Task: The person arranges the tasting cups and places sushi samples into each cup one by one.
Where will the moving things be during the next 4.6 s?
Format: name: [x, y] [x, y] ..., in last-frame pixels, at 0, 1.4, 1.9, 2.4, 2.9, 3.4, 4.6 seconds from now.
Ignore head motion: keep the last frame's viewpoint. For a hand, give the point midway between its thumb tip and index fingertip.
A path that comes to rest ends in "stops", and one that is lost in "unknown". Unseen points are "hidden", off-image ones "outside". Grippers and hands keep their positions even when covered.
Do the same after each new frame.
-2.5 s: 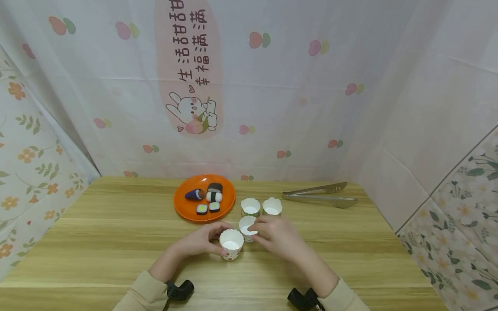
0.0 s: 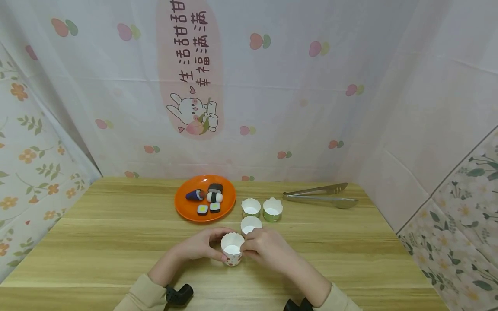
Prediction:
white paper cup with red pattern: [233, 245] [240, 235] [253, 229] [263, 226] [273, 226] [276, 229] [274, 232]
right hand: [244, 255] [252, 243] [264, 236] [275, 233] [285, 233] [287, 235] [284, 240]

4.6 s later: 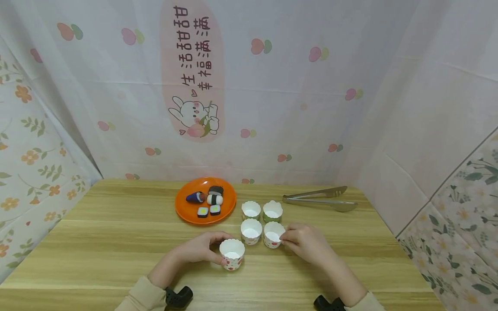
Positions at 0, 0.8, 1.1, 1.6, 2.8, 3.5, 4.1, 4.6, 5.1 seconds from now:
white paper cup with red pattern: [232, 254] [232, 254] [231, 254] [231, 254] [232, 254] [233, 254] [238, 251] [242, 250] [245, 253]
left hand: [234, 254] [234, 253] [234, 253] [234, 253] [235, 254] [235, 253] [228, 242] [210, 224] [183, 208]
right hand: [283, 243] [282, 242] [279, 241] [267, 248] [243, 261] [245, 262] [250, 258] [254, 258] [257, 260]

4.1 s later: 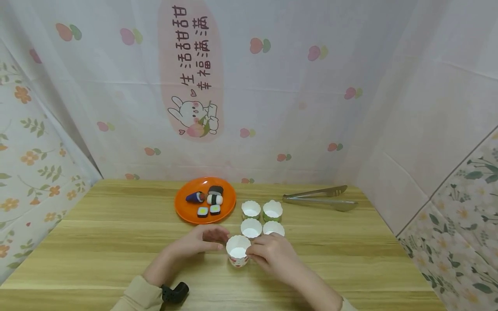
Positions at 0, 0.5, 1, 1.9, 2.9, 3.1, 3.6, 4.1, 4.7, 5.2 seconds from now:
white paper cup with red pattern: [238, 251] [242, 250] [245, 252] [249, 258] stops
left hand: [228, 242] [209, 224] [182, 208] [178, 212] [186, 215] stops
right hand: [250, 258] [254, 258] [257, 260] [262, 265] [261, 264] [263, 261] [272, 244] [291, 214] [311, 199] [324, 200]

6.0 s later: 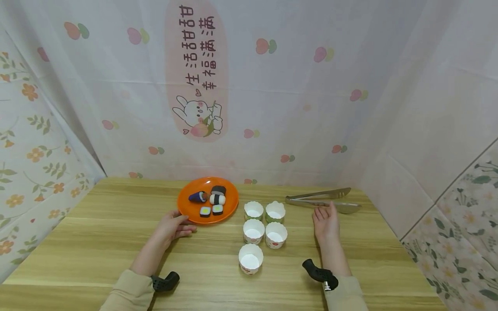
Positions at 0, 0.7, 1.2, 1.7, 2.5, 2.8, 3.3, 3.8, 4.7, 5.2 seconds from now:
metal tongs: [324, 200] [324, 200] [323, 200] [323, 200] [325, 203] [326, 204] [326, 205] [329, 201] [322, 195] [310, 193]
right hand: [334, 206] [336, 202] [333, 198] [331, 197] [330, 196] [331, 197] [330, 196] [329, 195] [324, 185] [305, 185]

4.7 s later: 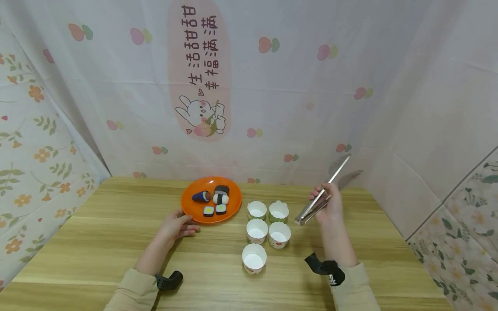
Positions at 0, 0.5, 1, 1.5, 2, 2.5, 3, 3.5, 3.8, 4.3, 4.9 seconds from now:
metal tongs: [326, 194] [314, 192] [300, 194] [291, 195] [286, 197] [263, 207] [258, 201] [256, 198] [254, 197] [253, 197] [250, 199]
right hand: [328, 185] [309, 184] [291, 191] [286, 190] [280, 194] [258, 205] [257, 206] [254, 205] [252, 198] [246, 194] [244, 197]

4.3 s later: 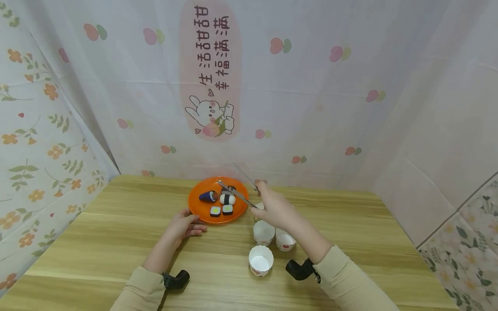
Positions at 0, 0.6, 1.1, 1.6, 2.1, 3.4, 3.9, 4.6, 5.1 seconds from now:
metal tongs: [261, 199] [258, 201] [258, 203] [257, 199] [257, 197] [256, 196] [256, 196] [263, 193] [272, 196]
white nigiri sushi with black band: [227, 200] [227, 200] [227, 200] [227, 197] [228, 195] [231, 195] [232, 195] [234, 187] [240, 187]

